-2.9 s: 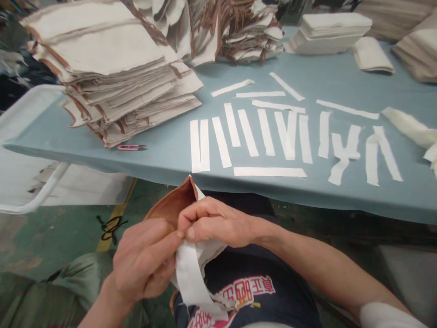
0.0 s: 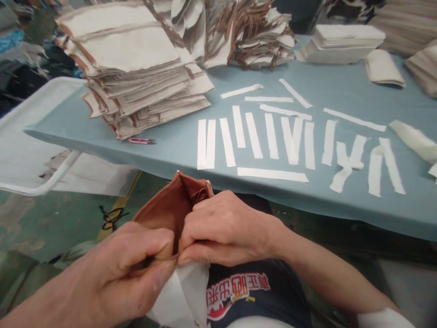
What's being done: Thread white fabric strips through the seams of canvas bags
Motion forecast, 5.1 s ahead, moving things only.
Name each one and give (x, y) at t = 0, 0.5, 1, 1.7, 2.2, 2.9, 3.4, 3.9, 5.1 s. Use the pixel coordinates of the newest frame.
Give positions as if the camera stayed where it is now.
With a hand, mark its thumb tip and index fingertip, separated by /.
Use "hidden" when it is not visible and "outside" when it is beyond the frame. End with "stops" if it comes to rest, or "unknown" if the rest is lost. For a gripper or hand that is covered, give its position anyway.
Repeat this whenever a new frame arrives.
cream canvas bag with brown lining: (179, 251) (162, 269) (165, 243) (215, 264) (211, 245) (207, 245) (212, 249) (208, 249) (208, 254)
white fabric strip: (172, 296) (134, 272) (102, 252) hidden hidden hidden hidden hidden hidden
right hand: (171, 263)/(187, 257) (145, 256)/(181, 235) (156, 271)/(184, 230) (173, 262)/(199, 223) (187, 232)/(202, 218) (195, 216)/(202, 213) (194, 231)/(199, 226) (188, 226)/(197, 220) (184, 248)/(200, 238)

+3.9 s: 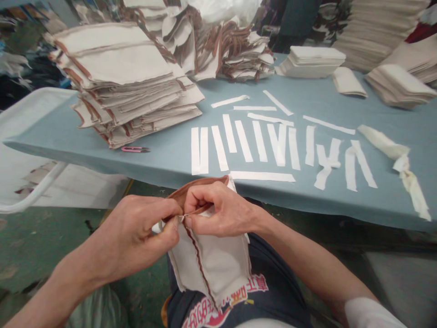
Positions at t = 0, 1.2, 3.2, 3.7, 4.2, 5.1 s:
cream canvas bag with brown lining: (207, 248) (207, 253) (180, 223) (195, 248) (203, 257) (202, 256)
left hand: (173, 215)/(170, 232) (179, 231)/(178, 251) (153, 230)/(161, 240) (146, 231)/(163, 246) (163, 228)/(174, 218) (171, 241)/(167, 247)
right hand: (187, 226)/(195, 221) (184, 247)/(199, 237) (166, 238)/(184, 236) (180, 236)/(184, 233) (188, 234)/(196, 240) (185, 234)/(189, 240)

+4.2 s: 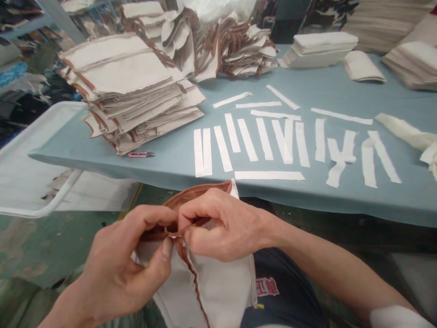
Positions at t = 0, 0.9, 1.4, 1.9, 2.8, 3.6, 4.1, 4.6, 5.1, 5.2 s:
cream canvas bag with brown lining: (205, 264) (205, 262) (209, 263) (199, 261) (210, 255) (219, 242) (217, 246) (214, 247) (201, 245) (202, 246)
left hand: (165, 234)/(175, 224) (172, 247)/(170, 253) unknown
right hand: (189, 241)/(197, 247) (187, 240)/(192, 245) (207, 250)/(219, 219) (185, 261)/(208, 246) (197, 233)/(200, 229) (197, 237)/(215, 223) (202, 227)/(213, 219) (193, 216)/(202, 219) (170, 220)/(179, 219) (167, 222)/(177, 216)

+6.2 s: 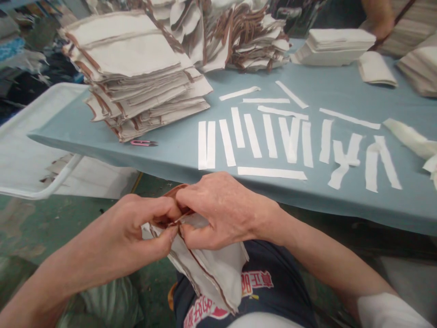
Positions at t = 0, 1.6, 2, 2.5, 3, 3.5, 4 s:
cream canvas bag with brown lining: (207, 253) (223, 245) (219, 249) (214, 249) (209, 250) (205, 260) (201, 265)
right hand: (182, 227)/(187, 220) (185, 241)/(214, 229) (204, 233)/(217, 236) (214, 217)/(213, 230) (204, 236)/(216, 251) (186, 245)/(196, 240) (187, 233)/(190, 237)

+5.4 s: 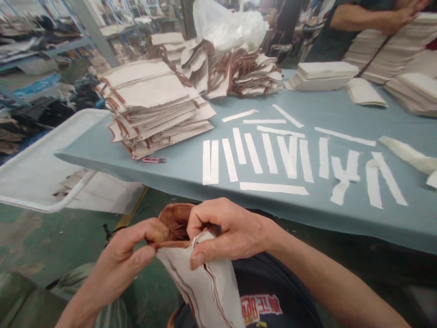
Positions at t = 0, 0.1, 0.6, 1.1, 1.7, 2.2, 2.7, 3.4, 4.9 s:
cream canvas bag with brown lining: (203, 269) (204, 273) (206, 276) (214, 268) (210, 259) (206, 270) (204, 278) (201, 277) (210, 245)
right hand: (177, 282)/(198, 242) (173, 286)/(197, 243) (178, 276)/(201, 224) (194, 245)/(209, 227) (198, 228)/(196, 227) (197, 235)/(202, 240) (190, 243)/(199, 249) (189, 248)/(200, 246) (197, 231)/(210, 235)

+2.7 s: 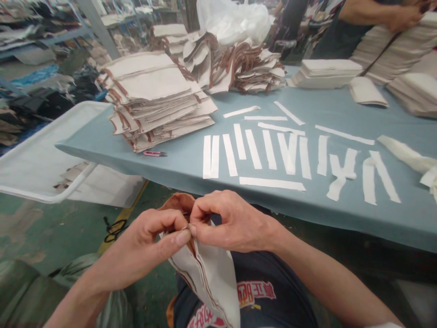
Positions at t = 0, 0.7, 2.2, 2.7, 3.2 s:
cream canvas bag with brown lining: (203, 260) (201, 259) (210, 231) (215, 237) (214, 239)
right hand: (191, 229)/(200, 234) (190, 233)/(200, 231) (197, 218)/(210, 222) (209, 224)/(213, 227) (209, 218)/(214, 222)

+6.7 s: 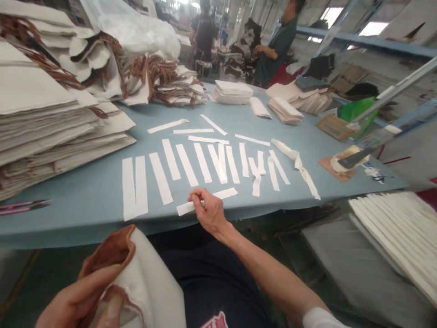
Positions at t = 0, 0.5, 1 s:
white fabric strip: (207, 200) (206, 200) (178, 182)
right hand: (193, 199)/(190, 195) (185, 209)/(184, 212) (178, 161)/(176, 167)

